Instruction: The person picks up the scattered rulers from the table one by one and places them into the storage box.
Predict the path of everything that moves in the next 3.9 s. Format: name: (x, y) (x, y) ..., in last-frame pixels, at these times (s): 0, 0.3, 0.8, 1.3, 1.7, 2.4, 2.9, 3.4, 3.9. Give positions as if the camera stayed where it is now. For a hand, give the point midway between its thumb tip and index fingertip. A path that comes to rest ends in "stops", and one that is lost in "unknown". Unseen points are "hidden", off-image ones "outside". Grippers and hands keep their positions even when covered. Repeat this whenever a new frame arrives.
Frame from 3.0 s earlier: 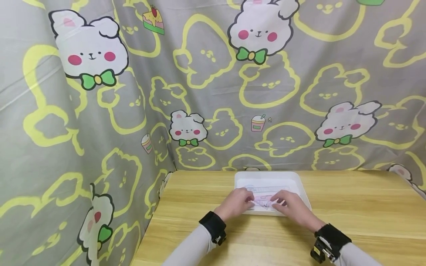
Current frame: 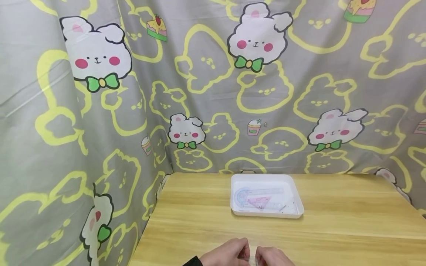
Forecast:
clear triangle ruler: (252, 261) (251, 255) (254, 238) (263, 216) (270, 203) (278, 194) stops
left hand: (253, 263) (253, 258) (256, 236) (263, 216) (270, 204) (280, 193) (277, 196) (276, 195) (279, 201)
right hand: outside (260, 264) (264, 245) (272, 226) (281, 213) (287, 194) (287, 195) (290, 196) (288, 201)

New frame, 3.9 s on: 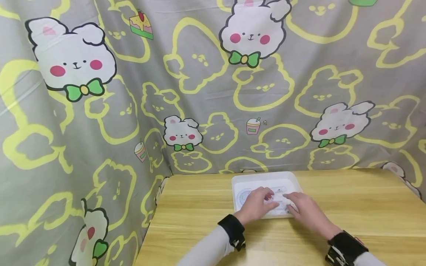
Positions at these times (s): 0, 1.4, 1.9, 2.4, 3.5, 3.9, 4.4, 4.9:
pink triangle ruler: hidden hidden hidden outside (277, 244) (273, 216) (266, 201) (264, 190)
left hand: (282, 203) outside outside (292, 265) (278, 237) (268, 213) (261, 197) (260, 189)

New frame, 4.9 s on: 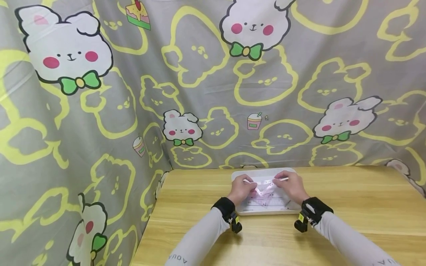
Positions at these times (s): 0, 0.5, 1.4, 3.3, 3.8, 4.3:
pink triangle ruler: (264, 187) (264, 182) (261, 181) stops
left hand: (260, 186) (259, 181) (256, 178) outside stops

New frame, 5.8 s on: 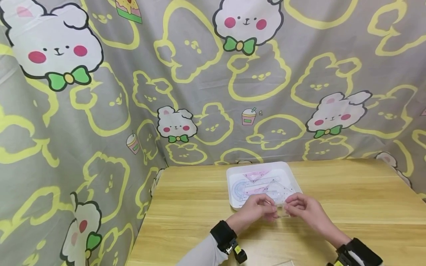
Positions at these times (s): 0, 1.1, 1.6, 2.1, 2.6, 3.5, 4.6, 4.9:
clear triangle ruler: (280, 208) (280, 178) (279, 175) (279, 176) (281, 180) stops
left hand: (282, 209) (284, 181) (283, 181) (282, 181) (279, 181) (287, 258) outside outside
right hand: (290, 206) (289, 177) (286, 176) (285, 178) (287, 185) (290, 262) outside outside

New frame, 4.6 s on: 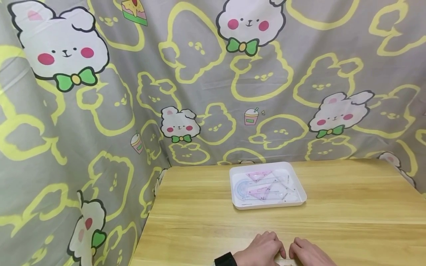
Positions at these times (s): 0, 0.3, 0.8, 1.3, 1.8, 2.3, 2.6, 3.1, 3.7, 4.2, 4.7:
clear triangle ruler: (286, 262) (286, 262) (296, 262) (297, 263) (295, 263) (278, 251) (273, 234) (258, 198) (249, 183) stops
left hand: outside outside outside outside (299, 263) (290, 243) (279, 223) (260, 193) (250, 175) (248, 173) (248, 173)
right hand: outside outside (305, 265) (309, 265) (305, 265) (297, 247) (290, 223) (274, 199) (263, 183) stops

